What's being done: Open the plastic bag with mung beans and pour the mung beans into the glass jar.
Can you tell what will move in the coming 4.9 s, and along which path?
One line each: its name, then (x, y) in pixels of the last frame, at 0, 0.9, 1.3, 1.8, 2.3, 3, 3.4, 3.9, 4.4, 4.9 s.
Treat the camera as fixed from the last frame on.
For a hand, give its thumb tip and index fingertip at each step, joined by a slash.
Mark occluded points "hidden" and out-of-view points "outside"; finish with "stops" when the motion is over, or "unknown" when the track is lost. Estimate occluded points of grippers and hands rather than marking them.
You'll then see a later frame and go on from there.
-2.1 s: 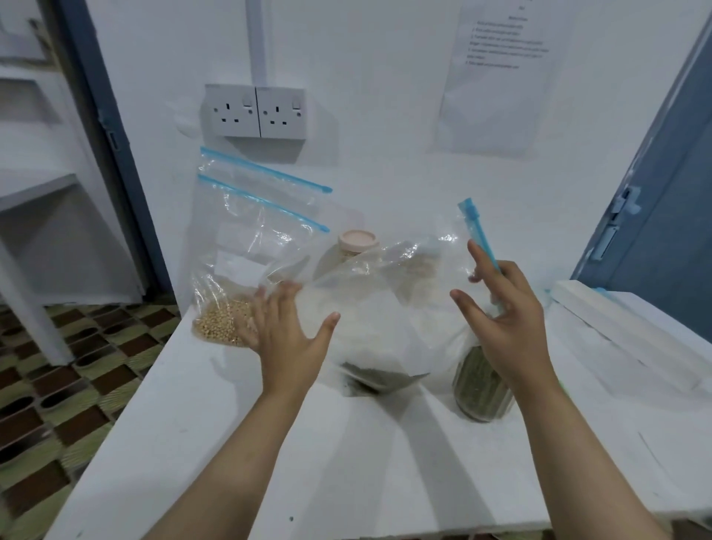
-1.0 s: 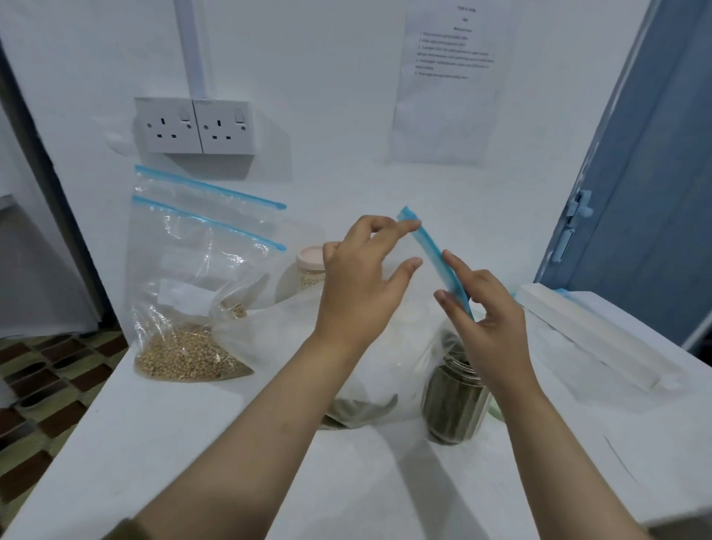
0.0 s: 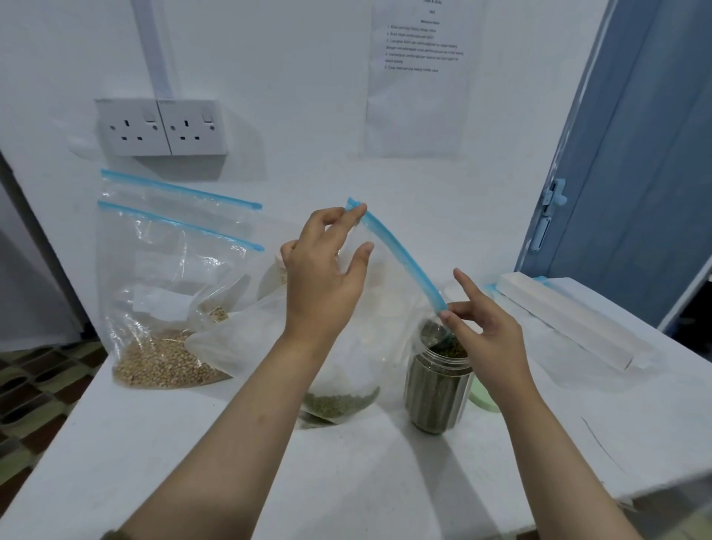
zip bag of mung beans: (358, 325) (352, 318) (353, 318) (349, 309) (284, 316) (176, 319) (183, 326) (199, 321) (191, 325) (191, 325)
ribbed glass jar of mung beans: (438, 387) (438, 387) (438, 387) (438, 387) (438, 387) (438, 387) (438, 387) (438, 387) (438, 387) (479, 377)
left hand: (365, 240)/(358, 202) (356, 234)/(351, 190) (359, 237)/(351, 194) (335, 224)/(327, 179) (223, 230)/(194, 184) (93, 245)/(27, 201) (148, 355)/(107, 334) (159, 360)/(118, 330) (306, 377)/(299, 343) (444, 355)/(427, 327)
right hand: (444, 311)/(458, 269) (450, 299)/(449, 285) (440, 334)/(451, 292) (449, 308)/(455, 278) (375, 264)/(370, 238) (211, 232)/(223, 194) (232, 301)/(232, 265) (243, 309)/(255, 272) (345, 328)/(350, 289) (491, 378)/(487, 354)

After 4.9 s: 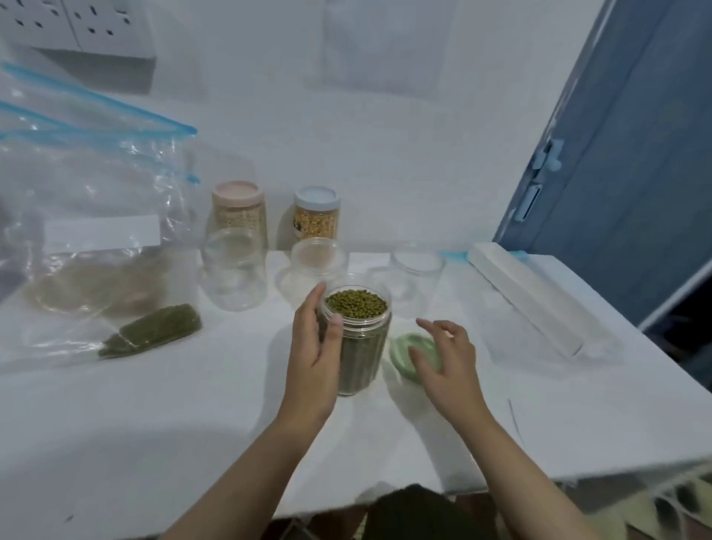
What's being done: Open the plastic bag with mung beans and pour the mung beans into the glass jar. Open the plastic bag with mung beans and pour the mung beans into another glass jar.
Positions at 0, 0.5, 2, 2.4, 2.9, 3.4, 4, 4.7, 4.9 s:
ribbed glass jar of mung beans: (356, 340) (365, 339) (359, 344) (359, 345) (357, 344) (355, 343) (381, 271) (401, 212) (395, 226)
green jar lid: (413, 355) (420, 312) (355, 301) (356, 301) (356, 300) (354, 301) (385, 229) (401, 183) (395, 200)
left hand: (338, 312)/(328, 280) (326, 306)/(325, 278) (327, 302)/(327, 287) (324, 296)/(328, 275) (332, 297)/(336, 280) (334, 291)/(335, 270) (364, 218)/(366, 189) (387, 178)/(387, 167) (383, 194)/(382, 186)
right hand: (411, 346)/(415, 321) (409, 319)/(415, 296) (386, 279)/(374, 287) (388, 279)/(370, 283) (383, 283)/(370, 280) (376, 288)/(371, 275) (414, 220)/(403, 197) (421, 177)/(411, 170) (413, 196)/(403, 187)

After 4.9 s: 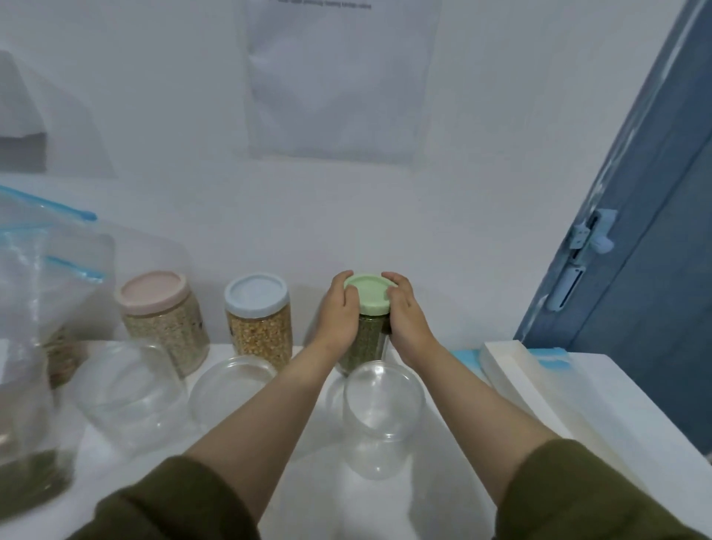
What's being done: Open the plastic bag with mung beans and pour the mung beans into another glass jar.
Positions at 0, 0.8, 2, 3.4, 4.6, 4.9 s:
clear round jar: (380, 423) (377, 432) outside outside outside outside
clear jar lid: (383, 397) (381, 406) outside outside outside outside
left hand: (350, 286)/(353, 271) (351, 401)/(345, 368) outside outside outside outside
right hand: (392, 289)/(380, 276) (407, 406)/(410, 374) outside outside outside outside

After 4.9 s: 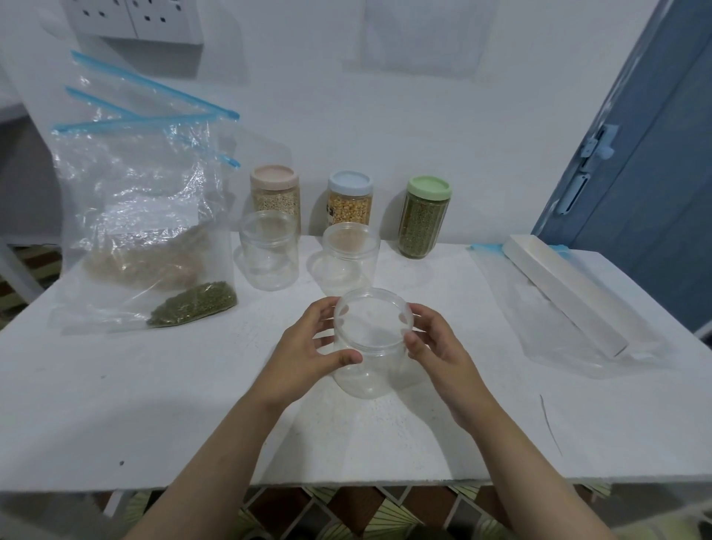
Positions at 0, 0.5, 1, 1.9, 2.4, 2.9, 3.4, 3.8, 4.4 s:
zip bag of mung beans: (145, 225) (145, 225) (145, 225) (145, 225) (145, 225) (144, 225) (158, 235) (196, 215) (184, 232)
clear round jar: (370, 346) (371, 346) (370, 345) (369, 334) (360, 334) stops
clear jar lid: (373, 320) (373, 318) (373, 317) (438, 351) (421, 347) (400, 343) stops
left hand: (365, 360)/(346, 302) (367, 357)/(346, 301) (368, 356)/(346, 297) (385, 337)/(338, 298) (289, 277)/(250, 250) (88, 230)/(56, 211) (81, 256)/(60, 217) (93, 219)/(88, 162) (107, 212)/(86, 175)
right hand: (403, 330)/(406, 303) (384, 342)/(397, 299) (382, 343)/(392, 295) (423, 369)/(460, 347) (408, 295)/(410, 262) (187, 226)/(199, 195) (186, 228)/(211, 191) (253, 228)/(276, 188) (193, 189)/(199, 148)

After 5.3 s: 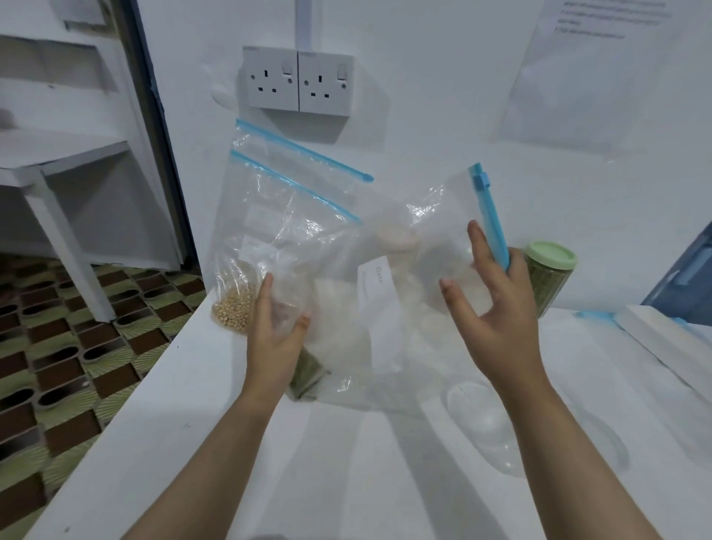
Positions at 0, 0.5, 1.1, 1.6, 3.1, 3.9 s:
zip bag of mung beans: (395, 306) (446, 273) (466, 280) (477, 277) (493, 270) (498, 257)
left hand: (310, 311)/(273, 270) (355, 242)/(314, 190) (382, 221)/(334, 159) (408, 204)/(361, 130) (459, 186)/(421, 98) (470, 171)/(432, 80)
right hand: (448, 277)/(474, 223) (538, 290)/(581, 218) (544, 297)/(602, 236) (555, 308)/(616, 252) (563, 337)/(634, 277) (578, 325)/(649, 272)

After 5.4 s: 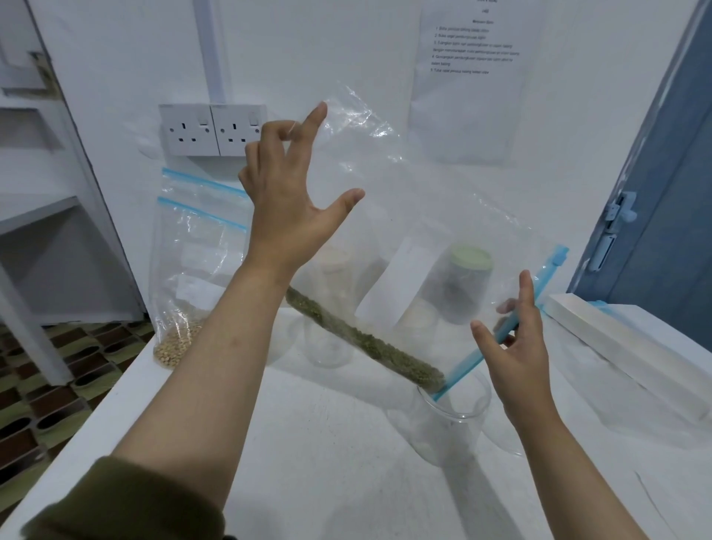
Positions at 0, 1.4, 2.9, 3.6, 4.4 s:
left hand: (363, 189)/(319, 111) (379, 197)/(341, 118) (367, 214)/(328, 149) (336, 277)/(271, 251) (331, 277)/(270, 248)
right hand: (476, 320)/(524, 271) (439, 253)/(429, 216) (445, 255)/(454, 207) (453, 259)/(466, 211) (464, 255)/(463, 213)

